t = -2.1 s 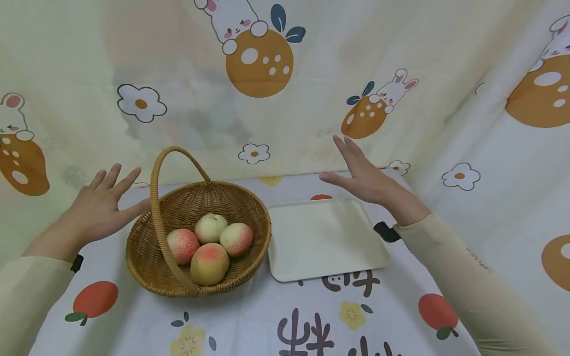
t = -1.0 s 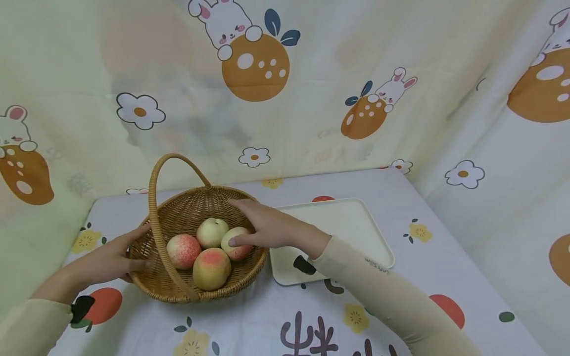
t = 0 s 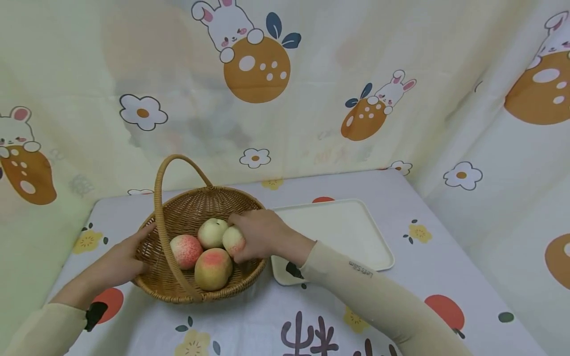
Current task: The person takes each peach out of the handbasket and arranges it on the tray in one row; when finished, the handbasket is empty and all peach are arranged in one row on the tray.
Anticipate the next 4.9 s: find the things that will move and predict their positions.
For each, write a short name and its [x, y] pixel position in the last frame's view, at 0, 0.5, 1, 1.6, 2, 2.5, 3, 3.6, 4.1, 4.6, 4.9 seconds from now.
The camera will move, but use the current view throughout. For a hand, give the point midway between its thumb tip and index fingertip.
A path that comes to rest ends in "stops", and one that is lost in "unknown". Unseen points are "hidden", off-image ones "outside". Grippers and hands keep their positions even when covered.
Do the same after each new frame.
small pink and cream peach: [236, 241] [255, 206] [295, 194] [290, 232] stops
large yellow-orange peach: [213, 269] [213, 269] [213, 269] [213, 269] [213, 269] [213, 269] [213, 269] [213, 269] [213, 271] [214, 264] [228, 229]
right hand: [244, 240] [263, 202] [297, 193] [295, 232] [297, 233] [294, 215] [249, 204] [221, 251] [225, 268] [225, 259] [240, 227]

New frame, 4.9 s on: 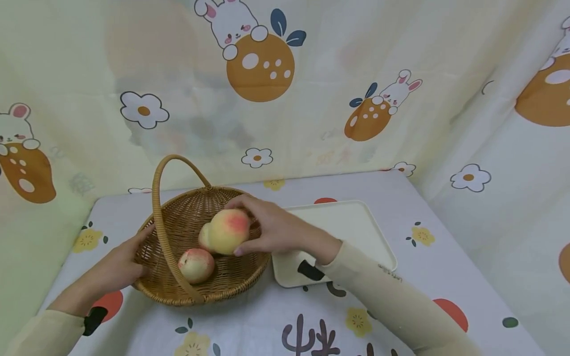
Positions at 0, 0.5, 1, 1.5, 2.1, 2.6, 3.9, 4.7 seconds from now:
large yellow-orange peach: [229, 231] [299, 199] [321, 228] [321, 231] [313, 232] stops
pale peach with pink blush: [208, 236] [208, 236] [208, 236] [208, 236] [208, 236] [208, 236] [210, 238] [212, 201]
right hand: [241, 229] [312, 199] [329, 224] [328, 228] [311, 211] [240, 188] [228, 237] [228, 204]

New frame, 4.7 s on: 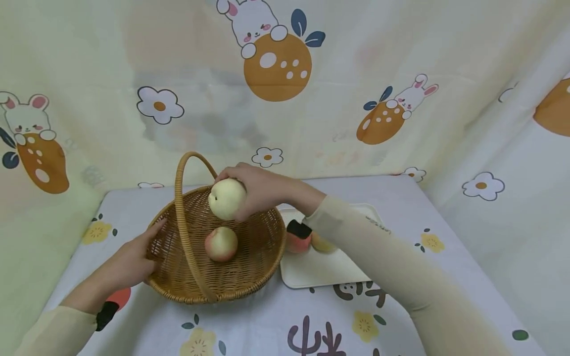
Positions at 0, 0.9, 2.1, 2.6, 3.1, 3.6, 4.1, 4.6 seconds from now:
pale peach with pink blush: [227, 199] [358, 210] [355, 233] stops
red-speckled cream peach: [221, 244] [221, 244] [221, 244] [221, 244] [221, 244] [221, 244] [211, 245] [204, 227]
right hand: [239, 203] [358, 210] [358, 232] [341, 198] [251, 187] [224, 218] [231, 245] [226, 230]

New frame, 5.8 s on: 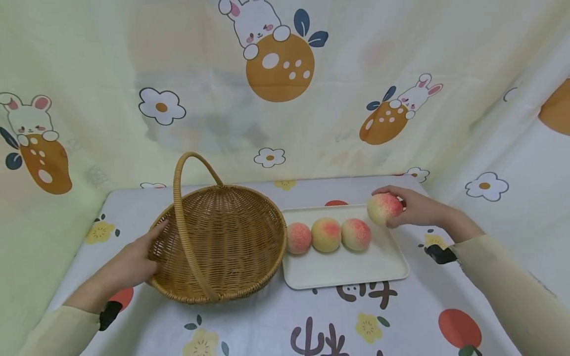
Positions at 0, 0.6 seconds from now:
red-speckled cream peach: [385, 209] [384, 230]
right hand: [385, 208] [385, 228]

